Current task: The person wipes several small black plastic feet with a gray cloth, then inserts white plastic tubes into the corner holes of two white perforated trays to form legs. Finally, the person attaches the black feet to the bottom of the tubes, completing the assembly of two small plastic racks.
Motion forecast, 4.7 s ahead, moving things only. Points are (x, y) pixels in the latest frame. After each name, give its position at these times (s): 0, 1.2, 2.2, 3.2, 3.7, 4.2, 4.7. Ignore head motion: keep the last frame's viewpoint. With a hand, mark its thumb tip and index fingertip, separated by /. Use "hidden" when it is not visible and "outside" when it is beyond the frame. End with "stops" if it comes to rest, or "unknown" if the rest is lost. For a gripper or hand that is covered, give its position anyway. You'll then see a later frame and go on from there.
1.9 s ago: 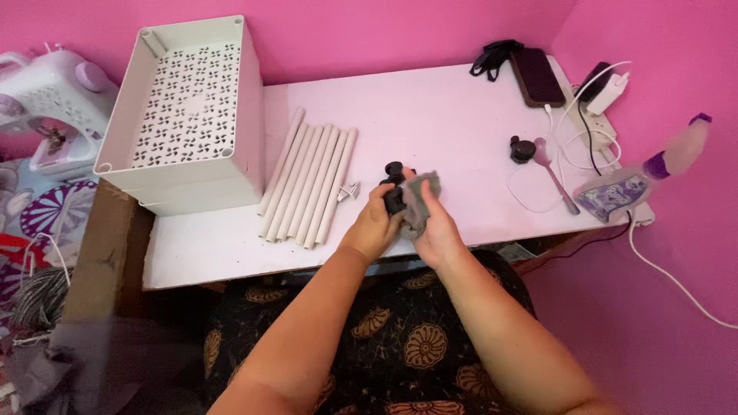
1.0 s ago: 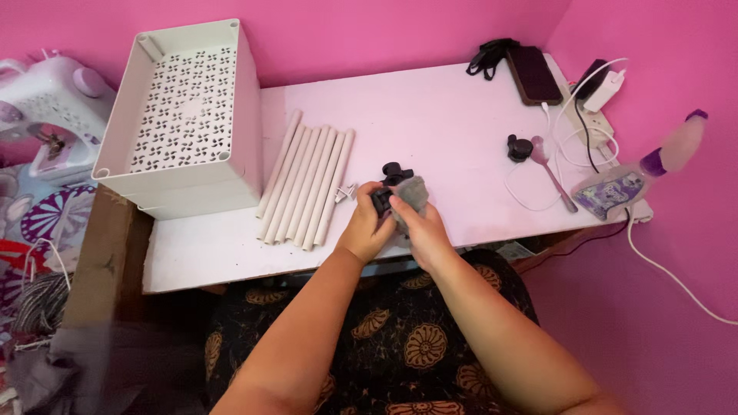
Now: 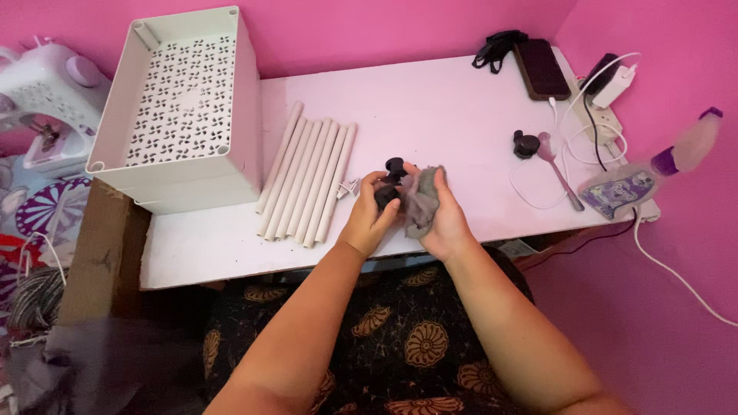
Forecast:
gray cloth: (421, 202) (396, 198) (413, 191) (410, 208) (409, 212) (403, 207) (397, 203)
left hand: (396, 204)/(384, 173) (379, 195)/(379, 182) (380, 199)/(379, 188) (387, 195)/(378, 186) (392, 203)/(379, 181) (393, 206)/(390, 191) (385, 200)/(380, 186)
right hand: (441, 171)/(405, 167) (393, 199)/(392, 191) (412, 191)/(411, 178) (412, 201)/(412, 183) (417, 197)/(406, 185) (398, 200)/(393, 193) (403, 193)/(389, 183)

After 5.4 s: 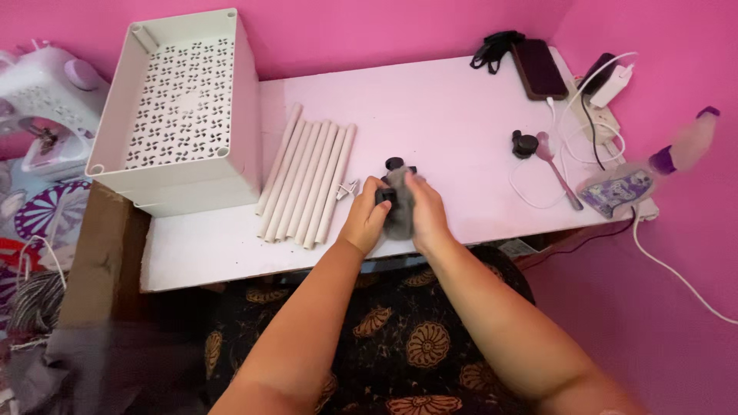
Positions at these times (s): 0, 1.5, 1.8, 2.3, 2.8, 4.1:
gray cloth: (399, 204) (409, 217) (441, 213) (474, 214) (505, 211) (444, 189)
black plastic caster foot: (385, 197) (390, 201) (436, 186) (438, 176) stops
black plastic caster foot: (525, 144) (525, 144) (525, 144) (525, 144) (531, 150) (399, 197)
left hand: (386, 203)/(383, 191) (379, 191)/(389, 178) (389, 191)/(389, 175) (390, 193)/(399, 192) (399, 200)/(397, 202) (401, 209)/(394, 178)
right hand: (411, 178)/(397, 178) (383, 216)/(394, 184) (430, 191)/(440, 190) (481, 188)/(488, 165) (503, 165)/(548, 137) (435, 190)/(470, 152)

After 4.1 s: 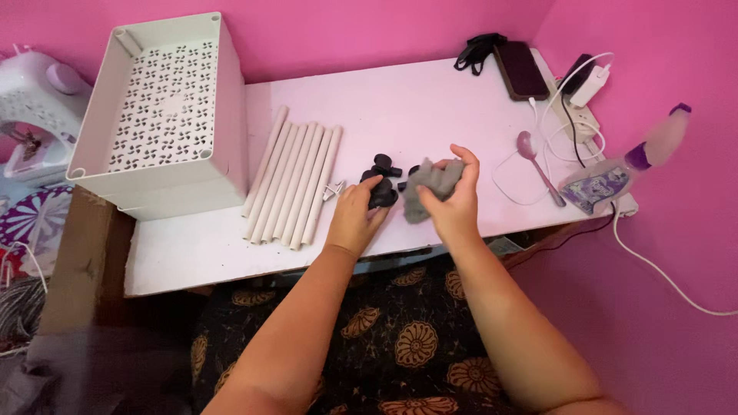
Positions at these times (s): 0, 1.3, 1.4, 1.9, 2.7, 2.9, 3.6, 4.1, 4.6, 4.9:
gray cloth: (428, 187) (388, 192) (396, 194) (397, 191) (401, 193) (406, 193) (407, 192) (411, 193) (409, 195) (404, 197)
left hand: (387, 208)/(379, 178) (381, 217)/(373, 187) (384, 216)/(379, 186) (392, 213)/(381, 181) (394, 219)/(385, 190) (396, 215)/(385, 188) (399, 216)/(385, 196) (402, 218)/(388, 195) (394, 217)/(388, 186) (394, 215)/(381, 183)
right hand: (418, 188)/(452, 150) (387, 185)/(388, 184) (399, 178)/(400, 180) (392, 183)/(393, 174) (404, 175)/(399, 174) (410, 180)/(398, 176) (404, 171)/(401, 170) (410, 178)/(405, 178) (404, 174)/(402, 172) (398, 184)/(394, 176)

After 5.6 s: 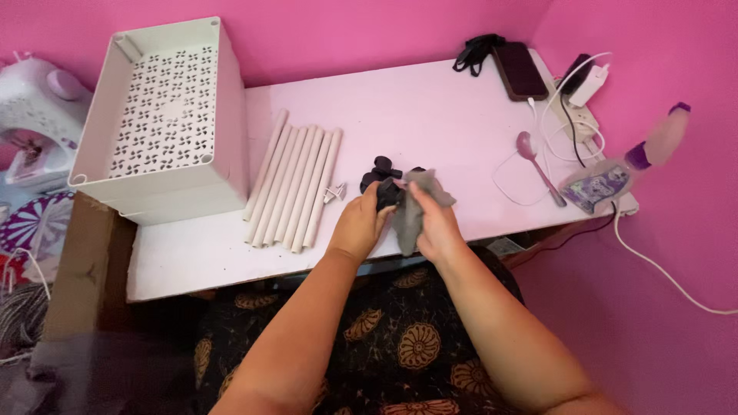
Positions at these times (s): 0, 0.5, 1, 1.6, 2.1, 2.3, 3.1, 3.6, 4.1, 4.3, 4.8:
gray cloth: (415, 206) (408, 205) (410, 198) (408, 196) (408, 197) (409, 198) (409, 202) (405, 198) (404, 191) (412, 199) (411, 200)
left hand: (391, 209)/(377, 183) (392, 213)/(379, 187) (393, 218)/(385, 186) (394, 217)/(385, 187) (395, 215)/(385, 187) (396, 215)/(385, 185) (393, 213)/(380, 186) (393, 218)/(381, 191) (392, 217)/(386, 185) (395, 218)/(389, 192) (397, 220)/(389, 196)
right hand: (414, 184)/(408, 175) (408, 182)/(399, 180) (400, 175)/(395, 172) (405, 170)/(399, 168) (401, 175)/(397, 172) (410, 168)/(392, 175) (405, 183)/(396, 170) (392, 190)/(386, 176) (396, 182)/(396, 173) (410, 172)/(398, 172) (409, 176)/(402, 174)

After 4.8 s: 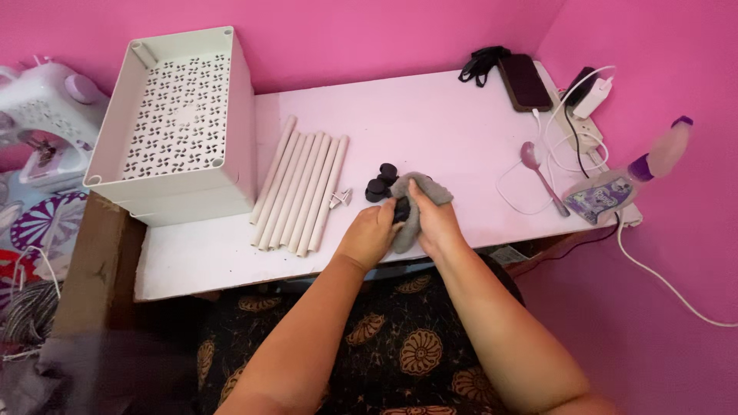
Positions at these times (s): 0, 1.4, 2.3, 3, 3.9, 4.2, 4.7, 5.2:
gray cloth: (415, 205) (407, 200) (416, 225) (402, 204) (420, 203) (402, 212) (393, 204) (399, 216)
black plastic caster foot: (400, 210) (402, 211) (398, 198) (387, 202) (384, 204) (378, 204) stops
left hand: (401, 225)/(393, 201) (405, 224)/(393, 199) (394, 217)/(393, 185) (388, 217)/(387, 187) (378, 215)/(375, 188) (375, 213)/(375, 185) (395, 224)/(378, 172) (384, 215)/(373, 180)
right hand: (414, 182)/(406, 179) (406, 183)/(398, 183) (422, 213)/(408, 207) (410, 215)/(407, 198) (412, 198)/(414, 183) (379, 212)/(390, 205) (379, 222)/(397, 205) (382, 213)/(384, 208)

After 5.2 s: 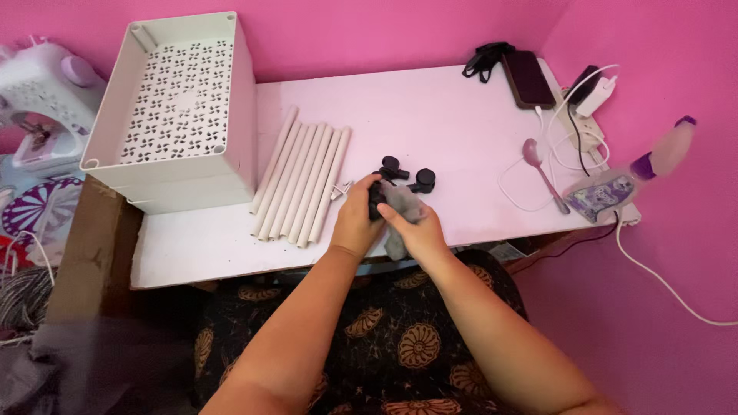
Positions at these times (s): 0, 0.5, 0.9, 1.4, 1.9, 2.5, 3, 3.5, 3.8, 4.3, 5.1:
gray cloth: (400, 211) (391, 203) (390, 201) (395, 213) (398, 203) (396, 207) (401, 237) (407, 203) (393, 203) (392, 177) (386, 194)
left hand: (385, 209)/(375, 173) (384, 210)/(379, 168) (388, 213)/(380, 166) (384, 217)/(376, 164) (394, 215)/(390, 191) (388, 217)/(391, 187) (393, 217)/(388, 185) (393, 212)/(382, 183) (387, 210)/(382, 178) (384, 209)/(372, 175) (378, 207)/(376, 174)
right hand: (383, 207)/(385, 202) (381, 215)/(388, 204) (380, 215)/(387, 203) (380, 215)/(399, 202) (391, 219)/(402, 216) (388, 228)/(398, 220) (404, 226)/(404, 221) (407, 186)/(417, 184) (395, 193)/(398, 189) (392, 203)/(389, 187) (387, 216)/(386, 204)

